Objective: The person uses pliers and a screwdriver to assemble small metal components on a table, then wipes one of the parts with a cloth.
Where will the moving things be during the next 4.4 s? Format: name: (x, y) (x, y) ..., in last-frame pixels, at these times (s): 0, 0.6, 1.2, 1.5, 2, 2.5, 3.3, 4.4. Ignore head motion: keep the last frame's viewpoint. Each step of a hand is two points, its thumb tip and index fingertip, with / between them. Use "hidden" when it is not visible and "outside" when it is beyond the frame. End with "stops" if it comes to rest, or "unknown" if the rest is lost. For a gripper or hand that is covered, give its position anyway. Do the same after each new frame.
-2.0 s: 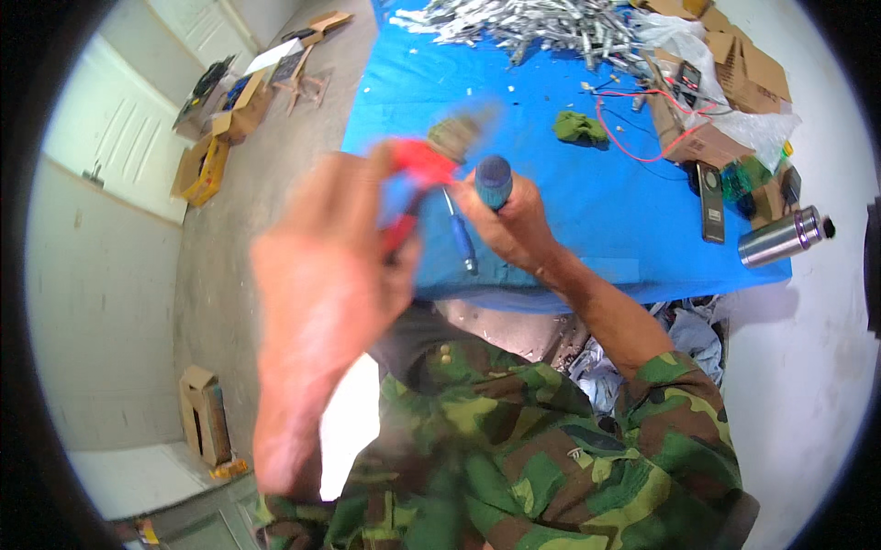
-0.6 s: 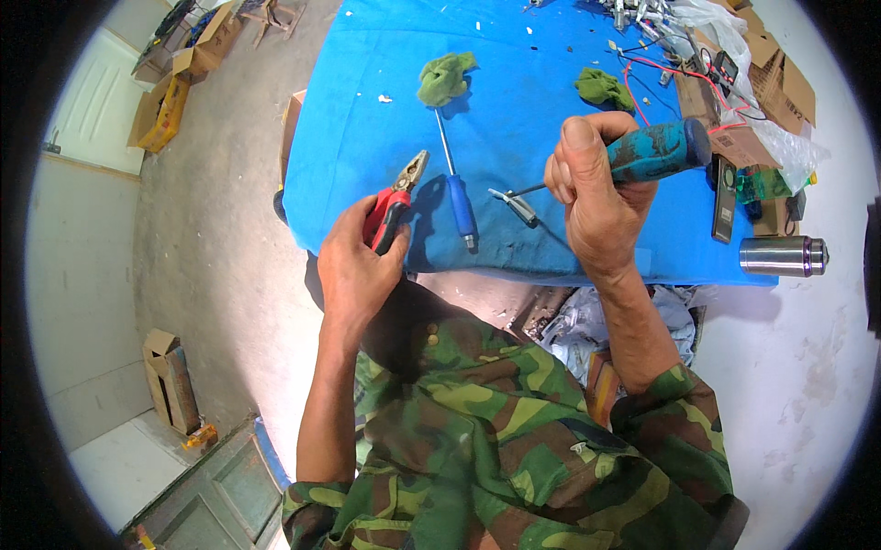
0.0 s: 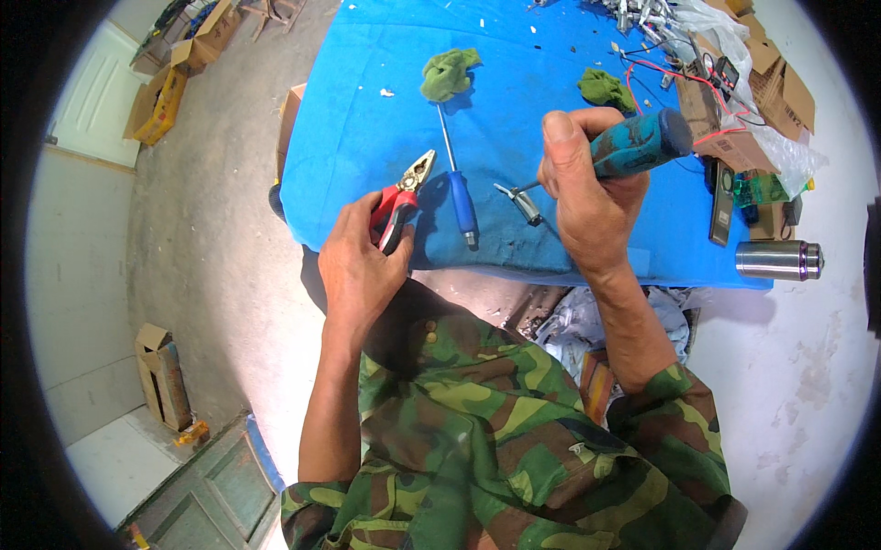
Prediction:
red and black pliers: (401, 199) (400, 197) (559, 158) outside (422, 59) (417, 145) (414, 176) (387, 175)
teal-handled screwdriver: (606, 155) (594, 152) (562, 145) (547, 142) (585, 147) (623, 151) (612, 152) (656, 149)
left hand: (406, 229)/(381, 194) (405, 228)/(379, 194) (437, 218)/(496, 103) (370, 91)/outside (403, 143)/(382, 21) (403, 191)/(390, 127) (410, 217)/(393, 168) (398, 210)/(365, 170)
right hand: (546, 127)/(552, 137) (528, 121)/(534, 138) (489, 137)/(495, 125) (495, 126)/(501, 131) (521, 123)/(530, 140) (579, 112)/(576, 119) (556, 115)/(559, 127) (669, 120)/(646, 112)

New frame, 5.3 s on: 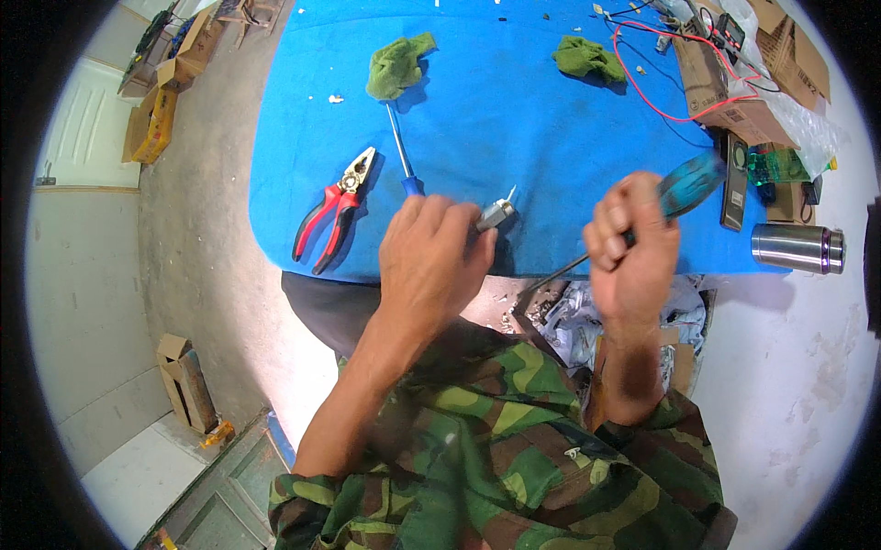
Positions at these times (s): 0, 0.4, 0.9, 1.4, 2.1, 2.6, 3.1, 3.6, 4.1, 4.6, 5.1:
teal-handled screwdriver: (644, 217) (547, 251) (511, 266) (503, 256) (494, 249) (497, 243) (485, 274) (496, 273) stops
small silver metal component: (494, 214) (478, 285) (454, 320) (452, 317) (455, 313) (443, 301) (441, 290) (452, 288) (442, 308) (436, 310) (436, 304)
left hand: (483, 234)/(472, 216) (474, 305)/(455, 277) (452, 322)/(448, 296) (445, 313)/(444, 301) (441, 313)/(442, 299) (436, 304)/(435, 292) (444, 304)/(431, 289) (440, 305)/(425, 281) (425, 287)/(431, 278) (414, 286)/(430, 282) (415, 276)/(444, 267)
right hand: (644, 186)/(626, 182) (508, 260)/(499, 251) (474, 287)/(474, 287) (469, 276)/(473, 281) (463, 274)/(466, 281) (460, 261)/(462, 259) (444, 304)/(450, 276) (457, 296)/(457, 275) (461, 309)/(455, 288) (460, 311)/(451, 289) (467, 299)/(450, 277)

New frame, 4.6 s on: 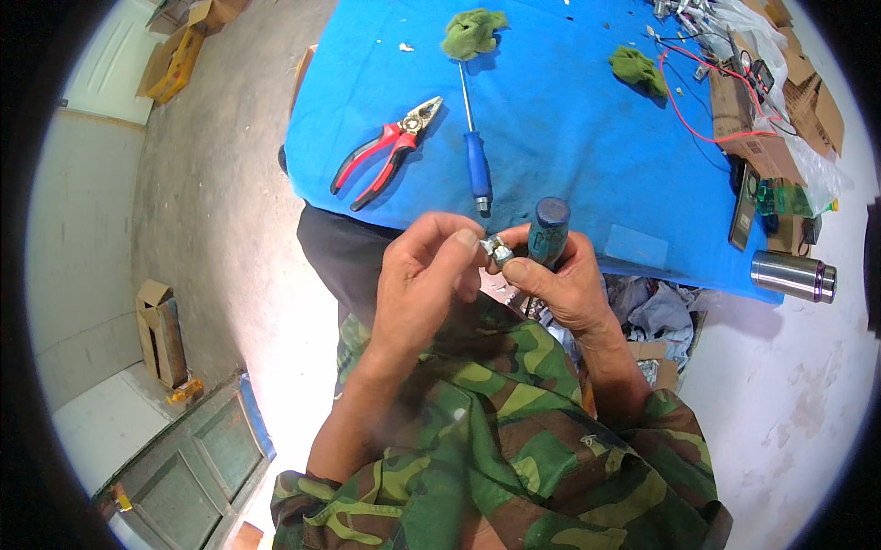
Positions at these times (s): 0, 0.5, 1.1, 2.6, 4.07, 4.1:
teal-handled screwdriver: (544, 243) (549, 235) (548, 237) (637, 165) (545, 117) (545, 114)
small silver metal component: (498, 253) (499, 247) (489, 236) (459, 210) stops
left hand: (466, 233)/(478, 235) (468, 225)/(495, 222) (473, 225)/(480, 222) (439, 213)/(438, 201) stops
right hand: (504, 268)/(495, 247) (518, 254)/(500, 232) (501, 256)/(500, 227) (694, 135)/(643, 96) (475, 107)/(477, 80) (475, 104)/(476, 77)

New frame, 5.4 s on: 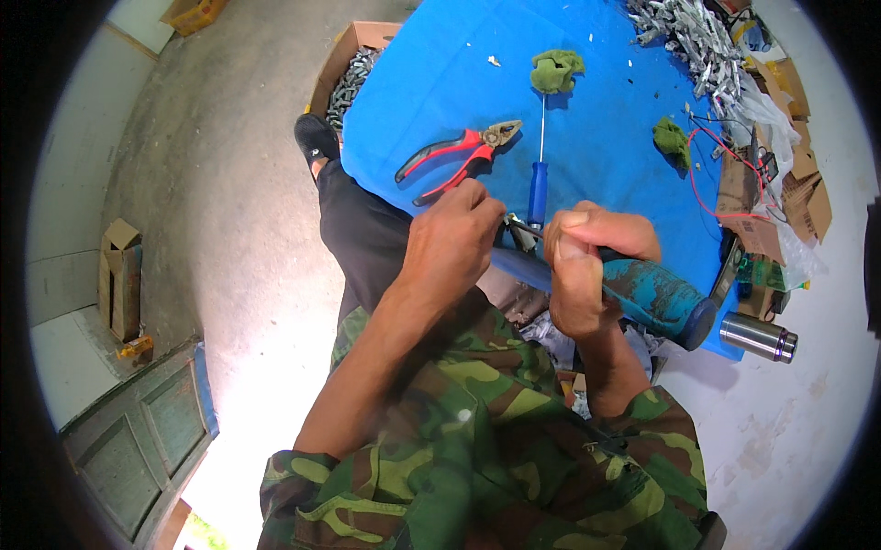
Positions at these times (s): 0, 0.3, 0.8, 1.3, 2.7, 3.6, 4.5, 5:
red and black pliers: (469, 150) (469, 150) (465, 148) (402, 151) hidden (714, 234) (402, 168) (445, 140)
teal-handled screwdriver: (622, 282) (620, 277) (613, 250) (589, 213) (570, 169) (600, 183) (716, 235) (642, 212)
small silver metal component: (520, 234) (520, 231) (528, 217) stops
left hand: (490, 221)/(494, 216) (490, 217)/(493, 203) (458, 193)/(432, 146) (366, 288)/(375, 145) unknown
right hand: (546, 238)/(565, 223) (545, 233)/(561, 227) (544, 209)/(553, 198) (531, 186)/(529, 181) (520, 159)/(522, 149) (537, 166)/(540, 157) (710, 200)/(708, 186) (624, 208)/(636, 196)

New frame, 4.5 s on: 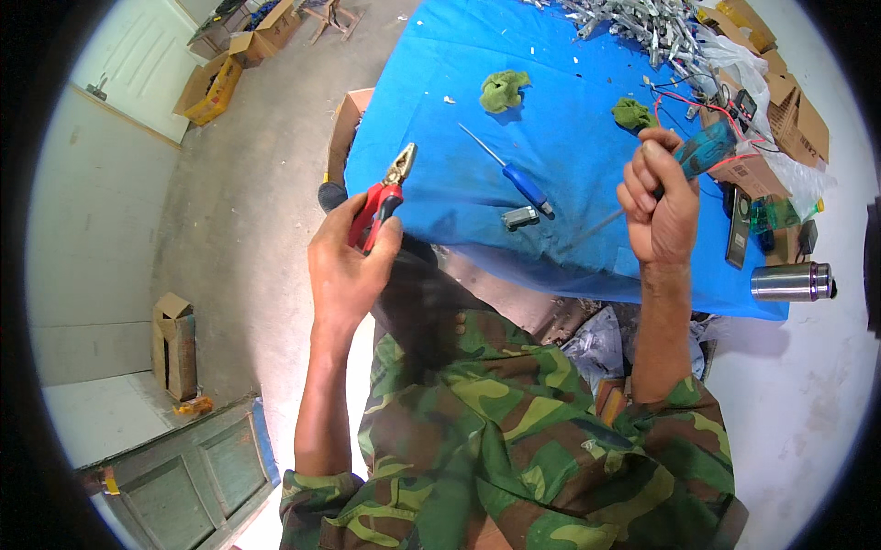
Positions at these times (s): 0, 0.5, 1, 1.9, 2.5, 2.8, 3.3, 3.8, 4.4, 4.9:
red and black pliers: (383, 199) (421, 175) stops
teal-handled screwdriver: (668, 175) (613, 187) (599, 203) stops
small silver metal component: (520, 217) (520, 217) (520, 223) (492, 261) (474, 286) (478, 287) (532, 276) (541, 276) (508, 300) (499, 302)
left hand: (393, 224)/(368, 195) (421, 198)/(405, 166) (513, 242)/(507, 214) (477, 273)/(477, 253) (455, 287)/(481, 287) (464, 297)/(474, 292) (447, 294)/(454, 293) (445, 289)/(452, 291) (480, 300)/(479, 279) (474, 297)/(477, 287)
right hand: (649, 144)/(643, 133) (595, 190)/(606, 176) (589, 206)/(596, 186) (585, 214)/(598, 191) (483, 299)/(475, 273) (483, 299)/(476, 272) (529, 282)/(522, 273) (543, 279)/(536, 275) (524, 293)/(500, 296) (516, 297)/(491, 300)

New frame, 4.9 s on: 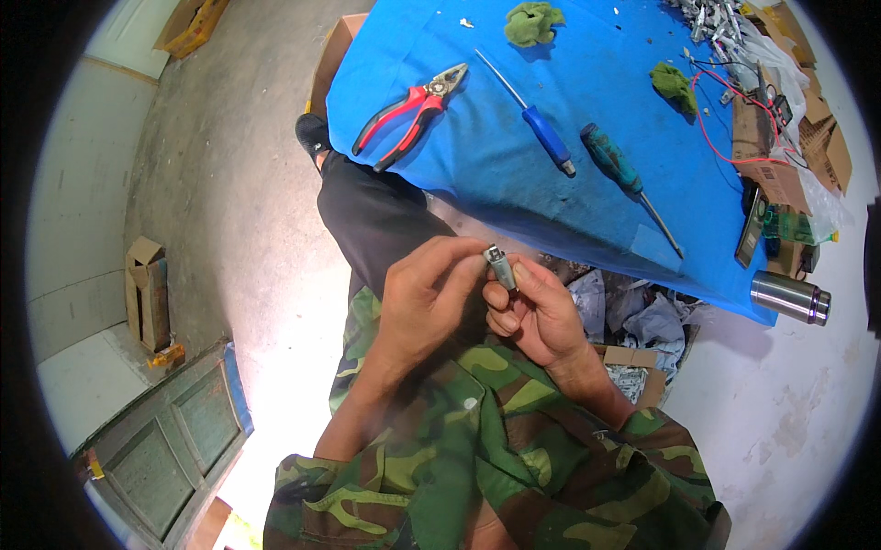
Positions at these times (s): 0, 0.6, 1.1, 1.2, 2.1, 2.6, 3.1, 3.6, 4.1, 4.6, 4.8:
left hand: (474, 261)/(479, 250) (474, 268)/(476, 259) (464, 260)/(463, 255) (464, 259)/(463, 254) (481, 245)/(480, 244) (468, 248)/(470, 244) (461, 246)/(466, 251) (460, 250)/(464, 254) (463, 256)/(466, 249) stops
right hand: (523, 266)/(493, 266) (515, 267)/(488, 263) (517, 261)/(481, 259) (517, 261)/(480, 259) (522, 260)/(500, 239) (515, 263)/(494, 235) (476, 266)/(473, 244) stops

